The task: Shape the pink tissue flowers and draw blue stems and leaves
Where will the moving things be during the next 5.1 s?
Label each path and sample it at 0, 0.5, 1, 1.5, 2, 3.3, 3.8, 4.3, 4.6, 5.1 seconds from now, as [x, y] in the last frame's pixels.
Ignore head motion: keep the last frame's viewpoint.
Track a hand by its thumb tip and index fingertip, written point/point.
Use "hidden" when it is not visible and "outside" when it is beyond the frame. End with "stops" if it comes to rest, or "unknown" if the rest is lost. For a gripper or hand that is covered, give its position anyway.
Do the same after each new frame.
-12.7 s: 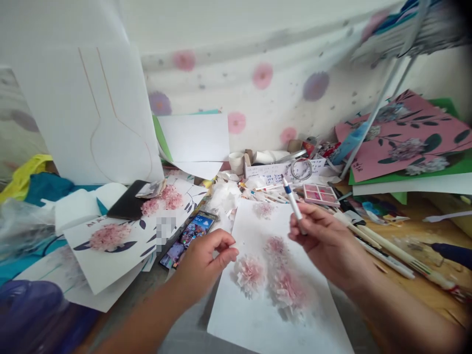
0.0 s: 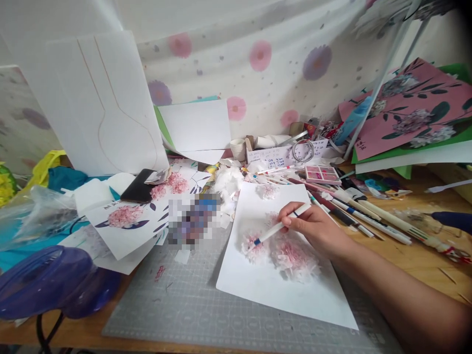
white marker with blue tip: [280, 225] [279, 226] [290, 215] [283, 227] [284, 221] [274, 232] [279, 221] [273, 229] [275, 224] [277, 220]
right hand: [276, 219]/[280, 226] [277, 218]/[283, 229] [285, 211]/[289, 222] [278, 220]/[283, 229] [278, 219]/[283, 229] [267, 232]/[271, 235] [272, 221]/[273, 222] [268, 230]/[272, 233] [271, 226]/[273, 228] [270, 219]/[273, 224]

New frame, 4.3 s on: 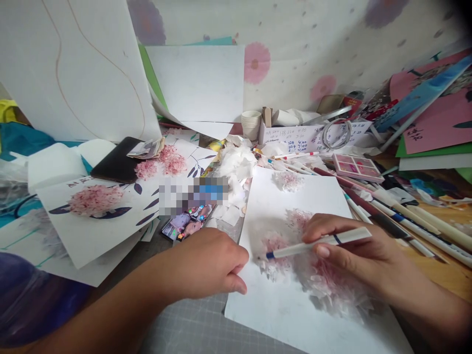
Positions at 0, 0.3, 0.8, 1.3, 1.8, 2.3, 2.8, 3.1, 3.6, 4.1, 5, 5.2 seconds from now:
white marker with blue tip: [316, 244] [317, 235] [319, 229] [326, 225] [327, 222] [331, 222] [333, 226] [337, 224] [355, 225] [341, 228] [373, 242] [358, 232]
left hand: [242, 295]/[223, 278] [242, 296]/[223, 279] [242, 297]/[223, 279] [240, 300]/[222, 280] [233, 294]/[221, 279] [245, 291]/[226, 279] [234, 292]/[218, 277] [234, 291]/[218, 276] [230, 287]/[218, 274] stops
right hand: [309, 245]/[310, 247] [310, 237]/[310, 239] [309, 227]/[308, 232] [315, 221]/[313, 229] [320, 216]/[317, 223] [328, 217]/[323, 224] [333, 217]/[327, 223] [336, 217]/[331, 222] [339, 221]/[338, 225] [335, 226]/[334, 229] [348, 236]/[358, 246] [341, 229]/[347, 236]

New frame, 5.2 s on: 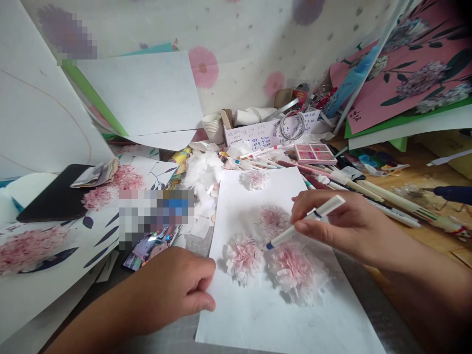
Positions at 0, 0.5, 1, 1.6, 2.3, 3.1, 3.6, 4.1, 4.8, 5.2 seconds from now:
white marker with blue tip: [304, 224] [308, 233] [298, 234] [303, 218] [298, 229] [294, 214] [296, 211] [281, 230] [275, 246] [281, 241]
left hand: [209, 303]/[191, 295] [209, 302]/[191, 296] [208, 303]/[190, 296] [208, 304]/[191, 295] [209, 303]/[191, 295] [214, 305]/[193, 294] [216, 309]/[192, 297] stops
right hand: [287, 225]/[298, 229] [293, 234]/[301, 238] [288, 233]/[294, 236] [293, 214]/[297, 221] [291, 222]/[296, 226] [288, 212]/[292, 219] [291, 203]/[291, 211] [276, 226]/[277, 228] [269, 248]/[273, 246] [279, 242]/[280, 242]

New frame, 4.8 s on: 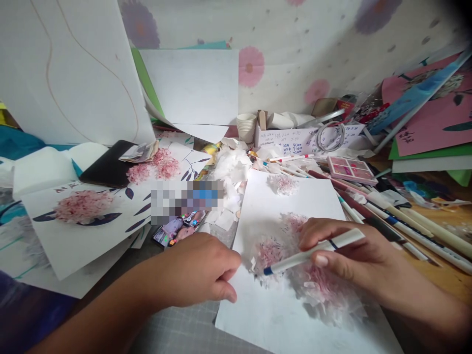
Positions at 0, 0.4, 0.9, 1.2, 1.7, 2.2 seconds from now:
white marker with blue tip: [312, 253] [318, 250] [336, 238] [332, 247] [328, 258] [341, 256]
right hand: [306, 253]/[307, 253] [318, 250]/[316, 250] [329, 234]/[325, 237] [328, 248]/[327, 249] [329, 258]/[326, 256] [334, 251]/[334, 254]

